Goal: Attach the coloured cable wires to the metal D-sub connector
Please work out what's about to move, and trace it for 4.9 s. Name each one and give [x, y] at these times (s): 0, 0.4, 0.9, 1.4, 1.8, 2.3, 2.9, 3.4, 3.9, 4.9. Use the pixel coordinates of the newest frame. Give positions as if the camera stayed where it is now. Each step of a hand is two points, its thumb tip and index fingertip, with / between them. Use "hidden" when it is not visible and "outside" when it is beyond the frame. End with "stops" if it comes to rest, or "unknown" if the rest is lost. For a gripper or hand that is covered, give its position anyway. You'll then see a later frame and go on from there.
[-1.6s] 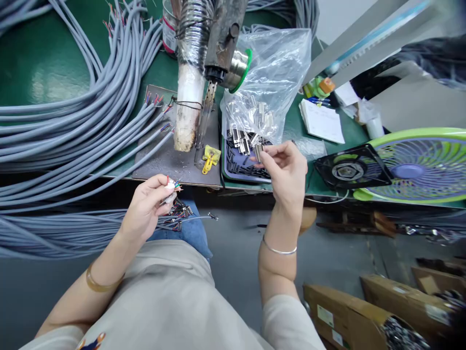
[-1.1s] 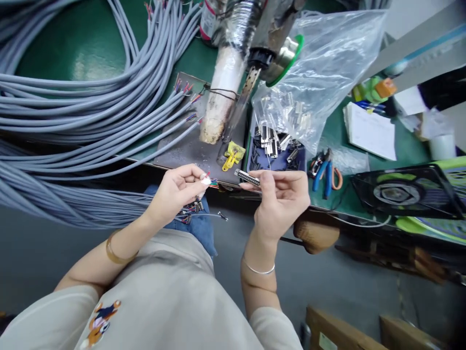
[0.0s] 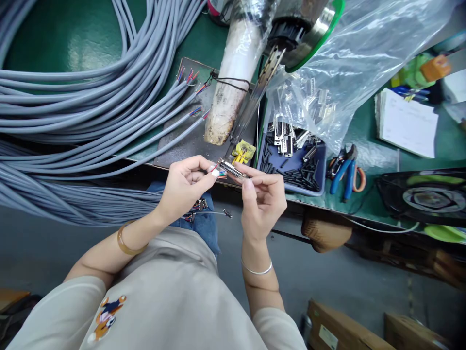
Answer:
metal D-sub connector: [232, 170] [230, 165] [229, 165] [230, 166] [229, 166] [228, 163] [225, 167] [226, 163] stops
left hand: [224, 176]/[213, 179] [223, 168]/[214, 174] stops
right hand: [242, 180]/[244, 185] [234, 178]/[236, 185] [234, 178]/[237, 184] [232, 177]/[233, 185] [233, 179]/[235, 184] [232, 176]/[233, 181] [226, 180]/[228, 186] [229, 177]/[233, 182] [229, 173]/[232, 178] [227, 175]/[232, 183]

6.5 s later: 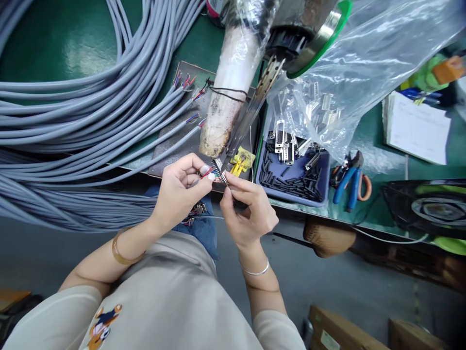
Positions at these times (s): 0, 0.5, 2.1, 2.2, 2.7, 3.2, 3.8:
thin solder wire: hidden hidden [272, 168] [256, 159] hidden hidden hidden
left hand: [219, 178]/[206, 178] [222, 177]/[209, 180] [221, 189]/[204, 184] [220, 188]/[204, 184] [218, 179]/[205, 178] [222, 182]/[204, 180] [224, 180]/[207, 177]
right hand: [225, 188]/[225, 198] [224, 186]/[225, 190] [281, 211]/[314, 203] [255, 202]/[264, 198] [225, 185]/[227, 195] [221, 189]/[222, 196] [224, 184]/[226, 192]

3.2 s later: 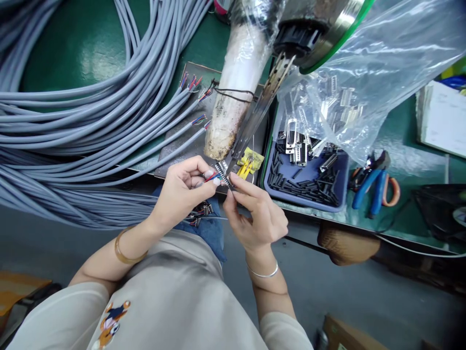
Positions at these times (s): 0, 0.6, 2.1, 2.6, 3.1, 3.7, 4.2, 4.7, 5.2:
grey cable with coloured wires: [214, 179] [213, 177] [210, 199] [209, 196] [208, 181] [209, 181] [214, 177] [211, 175] [212, 202]
metal D-sub connector: [224, 174] [224, 173] [226, 199] [222, 192] [224, 174] [225, 175] [225, 172] [223, 173] [231, 192]
thin solder wire: hidden hidden hidden hidden hidden [259, 140] [256, 147] [254, 155] [252, 162]
left hand: [227, 185]/[208, 183] [229, 183]/[212, 180] [216, 206]/[209, 202] [215, 199]/[207, 199] [216, 183]/[211, 184] [217, 183]/[212, 186] [213, 184]/[218, 190] [210, 182]/[215, 191] [216, 205]/[220, 205]

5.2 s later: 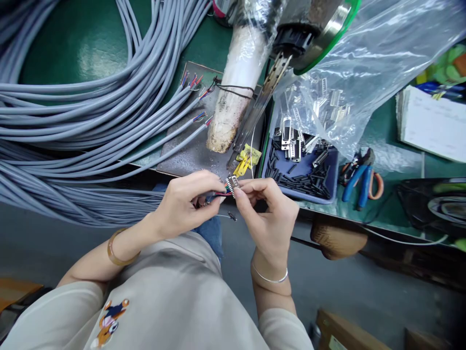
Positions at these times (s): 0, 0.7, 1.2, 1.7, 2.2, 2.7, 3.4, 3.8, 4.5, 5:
grey cable with coloured wires: [214, 194] [212, 210] [212, 205] [210, 201] [206, 198] [214, 213] [208, 193] [207, 198] [213, 208] [215, 213]
metal D-sub connector: [232, 185] [236, 198] [237, 196] [229, 193] [227, 186] [238, 205] [222, 180] [229, 184] [233, 200] [244, 206]
small black sleeve: hidden hidden hidden hidden hidden [313, 175] [231, 196] [226, 195] hidden hidden
left hand: [218, 197]/[222, 197] [223, 220]/[204, 216] [219, 214]/[219, 208] [218, 207]/[216, 208] [211, 204]/[216, 200] [220, 214]/[221, 216] [217, 194]/[213, 194] [217, 202]/[217, 201] [222, 215]/[214, 212] [218, 215]/[223, 215]
right hand: [235, 190]/[238, 195] [239, 201]/[241, 208] [242, 197]/[244, 205] [237, 193]/[239, 196] [217, 205]/[218, 212] [301, 169]/[299, 180] [240, 203]/[236, 202] [228, 199]/[225, 202] [241, 212]/[236, 201] [255, 206]/[252, 189]

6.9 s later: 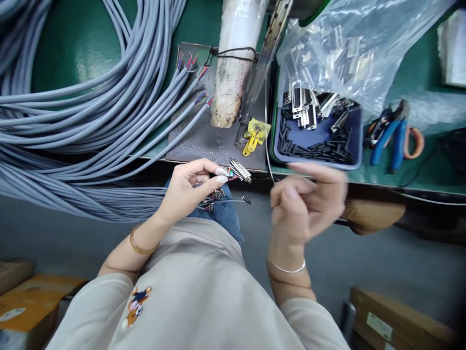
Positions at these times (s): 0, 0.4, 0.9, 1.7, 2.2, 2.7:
grey cable with coloured wires: [221, 176] [220, 175] [219, 171] [218, 151] [217, 153] [217, 148]
metal D-sub connector: [240, 170] [238, 169] [232, 158] [234, 141] [231, 142] [234, 138]
thin solder wire: [268, 146] [265, 136] hidden hidden hidden hidden
left hand: [231, 179]/[224, 178] [233, 178]/[222, 177] [234, 175]/[223, 174] [229, 152]/[221, 153] stops
right hand: [278, 181]/[279, 162] [250, 180]/[246, 182] [242, 175]/[243, 180] [244, 158]/[248, 161] [243, 156]/[244, 160] [240, 153]/[240, 156]

